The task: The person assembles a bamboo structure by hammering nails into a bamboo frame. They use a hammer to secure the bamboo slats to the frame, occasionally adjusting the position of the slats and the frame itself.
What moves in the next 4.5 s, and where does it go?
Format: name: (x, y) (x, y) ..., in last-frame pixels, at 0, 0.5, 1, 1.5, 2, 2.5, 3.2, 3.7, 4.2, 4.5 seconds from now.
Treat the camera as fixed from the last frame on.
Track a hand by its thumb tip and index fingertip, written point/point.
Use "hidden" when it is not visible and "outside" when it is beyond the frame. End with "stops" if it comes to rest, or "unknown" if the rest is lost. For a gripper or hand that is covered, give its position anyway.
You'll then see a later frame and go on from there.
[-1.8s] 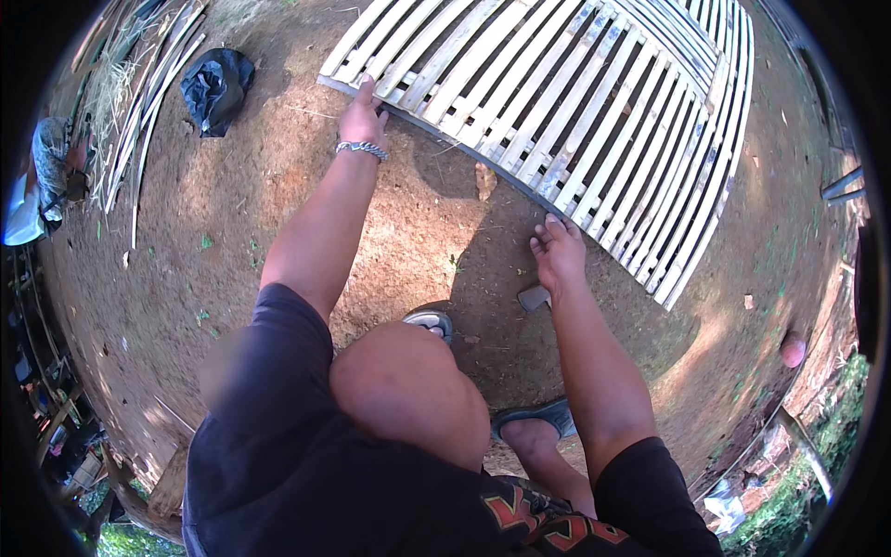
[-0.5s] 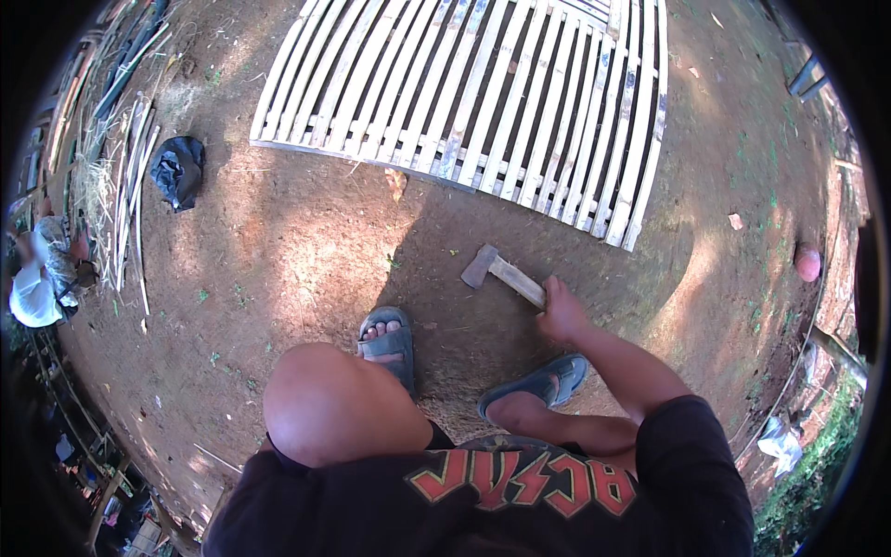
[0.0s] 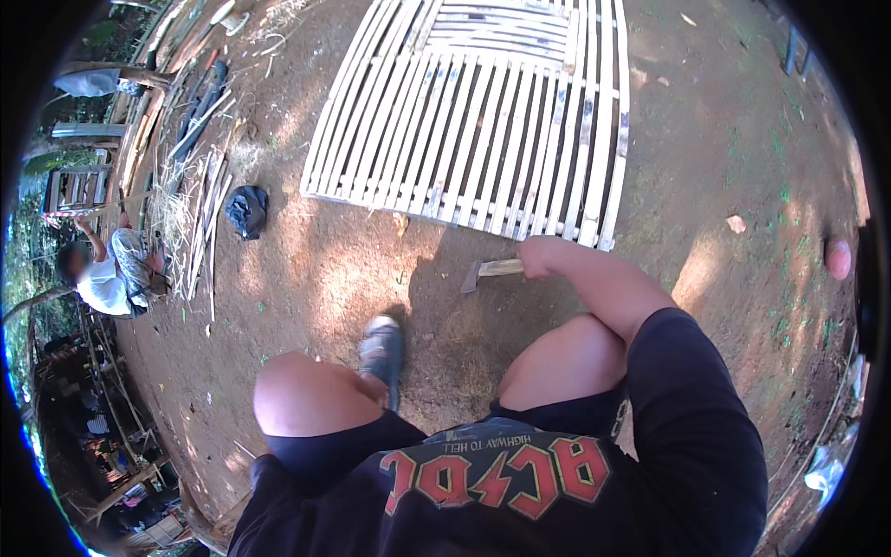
hatchet with wooden handle: (494, 269) (500, 266) (497, 300) (492, 277) (462, 290) (451, 270) (381, 194) (392, 208) (390, 193) (392, 202)
left hand: (360, 391)/(365, 399) (342, 324)/(346, 333) (340, 320)/(341, 330) (341, 351)/(342, 361) (323, 348)/(327, 358) (274, 280)/(273, 286) (352, 234)/(356, 202) (366, 239)/(366, 201) stops
right hand: (534, 271)/(529, 260) (536, 293)/(541, 285) (507, 341)/(519, 334) (492, 324)/(508, 325) (463, 328)/(477, 323) (464, 316)/(476, 307) (392, 234)/(398, 214) (395, 245)/(405, 225) (401, 233)/(404, 210) (404, 237)/(407, 217)

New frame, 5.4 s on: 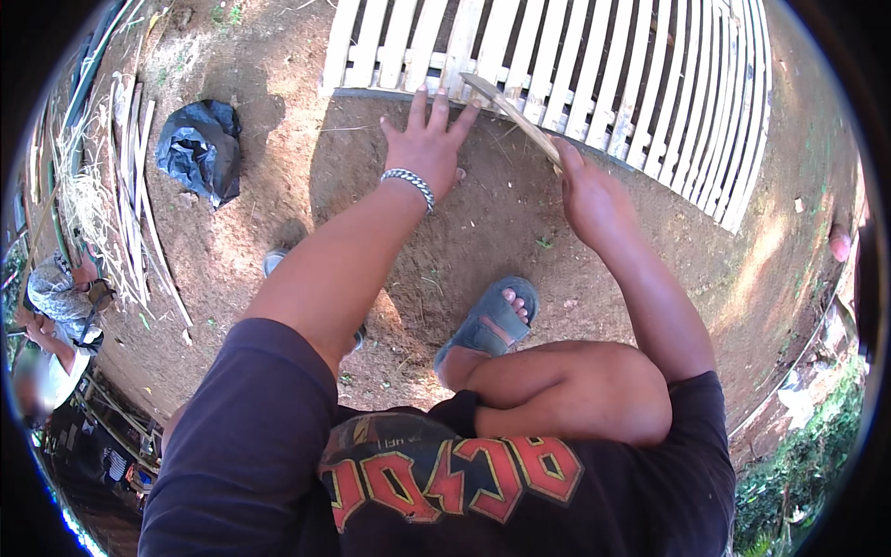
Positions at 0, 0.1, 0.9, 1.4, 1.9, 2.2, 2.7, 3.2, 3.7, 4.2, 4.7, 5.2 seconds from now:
hatchet with wooden handle: (514, 114) (506, 106) (544, 110) (505, 79) (489, 90) (517, 80) (503, 71) (499, 104) (494, 115) (486, 108) (513, 100) (523, 151)
right hand: (566, 175)/(554, 139) (563, 173)/(550, 136) (558, 175)/(563, 144) (540, 152)/(546, 123) (531, 151)/(534, 121) (537, 149)/(546, 118) (524, 138)/(535, 111) (520, 170)/(527, 136) (515, 178)/(517, 141) (528, 170)/(528, 141) (531, 160)/(533, 131) (534, 205)/(541, 179)

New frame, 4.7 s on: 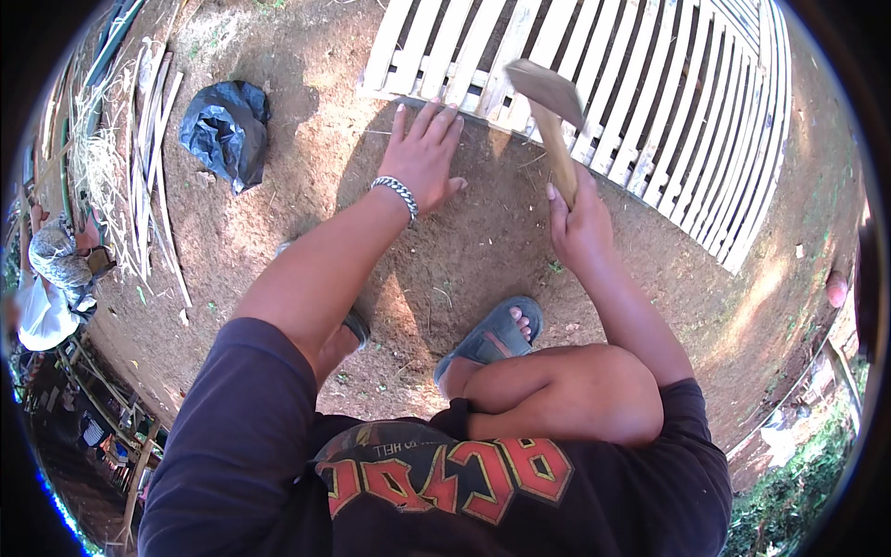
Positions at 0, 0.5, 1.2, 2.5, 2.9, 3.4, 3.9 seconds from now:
hatchet with wooden handle: (550, 128) (550, 177) (518, 102) (502, 107) (505, 102) (476, 84) (500, 99)
left hand: (461, 175)/(457, 114) (461, 179)/(456, 123) (454, 169)/(452, 106) (451, 158)/(449, 98) (451, 167)/(461, 106) unknown
right hand: (559, 189)/(564, 161) (554, 231)/(563, 207) (543, 172)/(549, 134) (556, 168)/(557, 155) (553, 162)/(557, 143) (546, 136)/(538, 103) (564, 146)/(560, 117)

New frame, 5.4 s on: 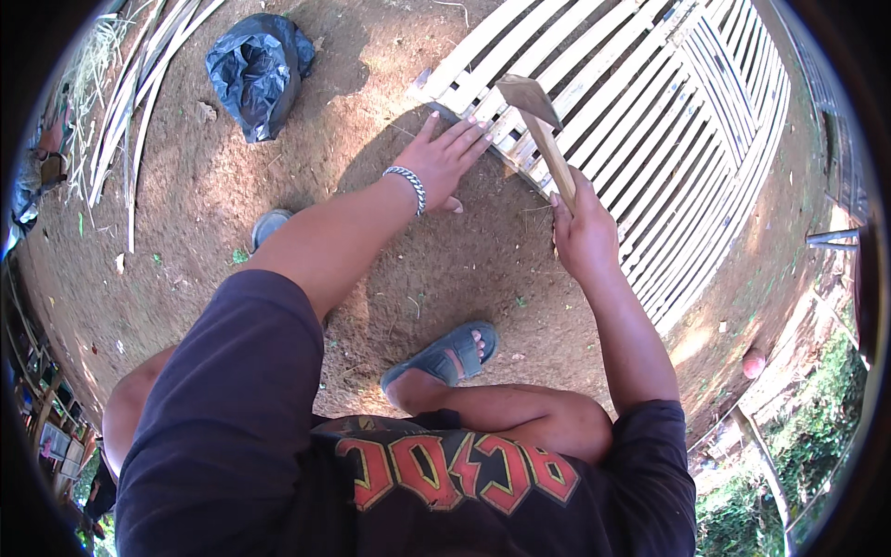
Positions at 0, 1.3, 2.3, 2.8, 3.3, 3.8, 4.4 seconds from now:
hatchet with wooden handle: (542, 136) (543, 161) (517, 141) (523, 134) (555, 128) (527, 142) (572, 137)
right hand: (559, 201)/(567, 173) (552, 222)/(564, 206) (536, 195)/(545, 178) (550, 194)/(556, 172) (558, 189)/(571, 162) (547, 197)/(560, 176) (553, 185)/(566, 171)

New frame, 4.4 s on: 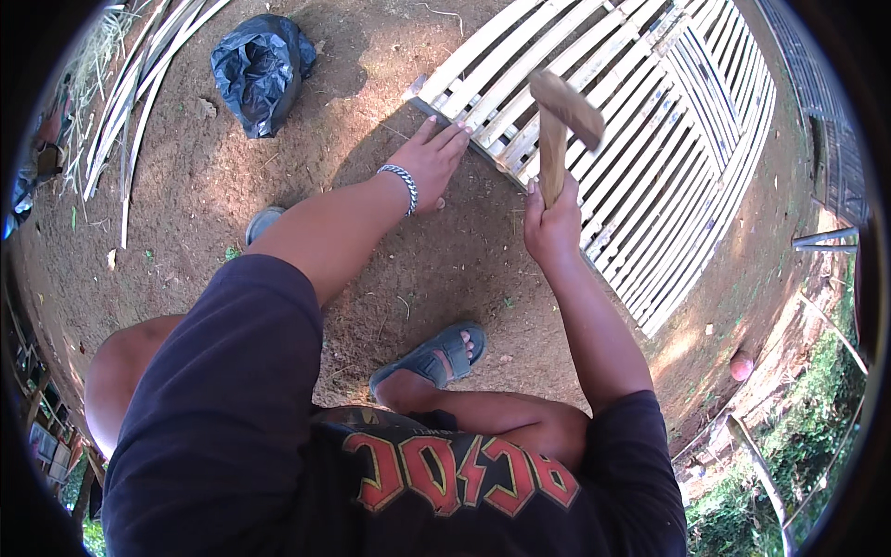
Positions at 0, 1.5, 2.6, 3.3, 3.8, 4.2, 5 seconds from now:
hatchet with wooden handle: (554, 139) (479, 122) (493, 109) (496, 124) (472, 143) (477, 96) (451, 105)
left hand: (440, 200)/(462, 141) (397, 181)/(445, 130) (389, 191)/(438, 129) (386, 185)/(436, 130) (387, 182)/(442, 126) (381, 171)/(422, 114) (378, 177)/(425, 116)
right hand: (536, 185)/(549, 171) (486, 192)/(506, 183) (492, 189)/(510, 169) (492, 196)/(513, 184) (487, 206)/(504, 196) (482, 169)/(505, 152) (473, 180)/(487, 162)

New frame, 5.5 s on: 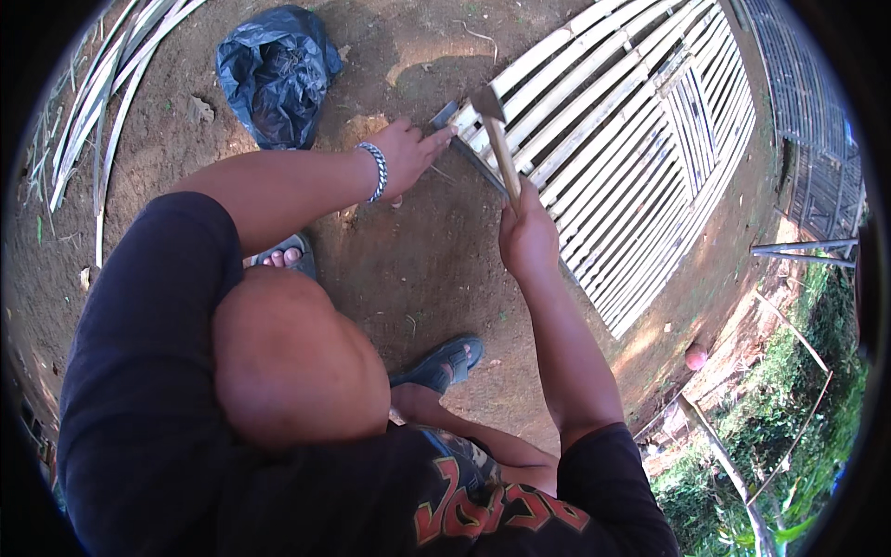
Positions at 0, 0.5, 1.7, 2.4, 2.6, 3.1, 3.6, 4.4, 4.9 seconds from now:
hatchet with wooden handle: (498, 139) (508, 151) (495, 267) (495, 293) stops
slatted bamboo panel: (629, 132) (629, 132) (629, 132) (637, 212) (637, 212) (636, 215) (641, 221) (635, 222) (632, 218)
left hand: (391, 201)/(442, 140) (391, 204)/(440, 143) (443, 155)/(454, 120) (492, 99)/(471, 88) (492, 96)/(476, 91) (499, 96)/(484, 89) (509, 102)/(489, 92) (504, 103)/(483, 87) (500, 96)/(476, 77)
right hand: (507, 204)/(518, 181) (505, 210)/(518, 186) (488, 306)/(507, 293) (470, 230)/(509, 217) (465, 220)/(504, 209) (458, 211)/(503, 205) unknown

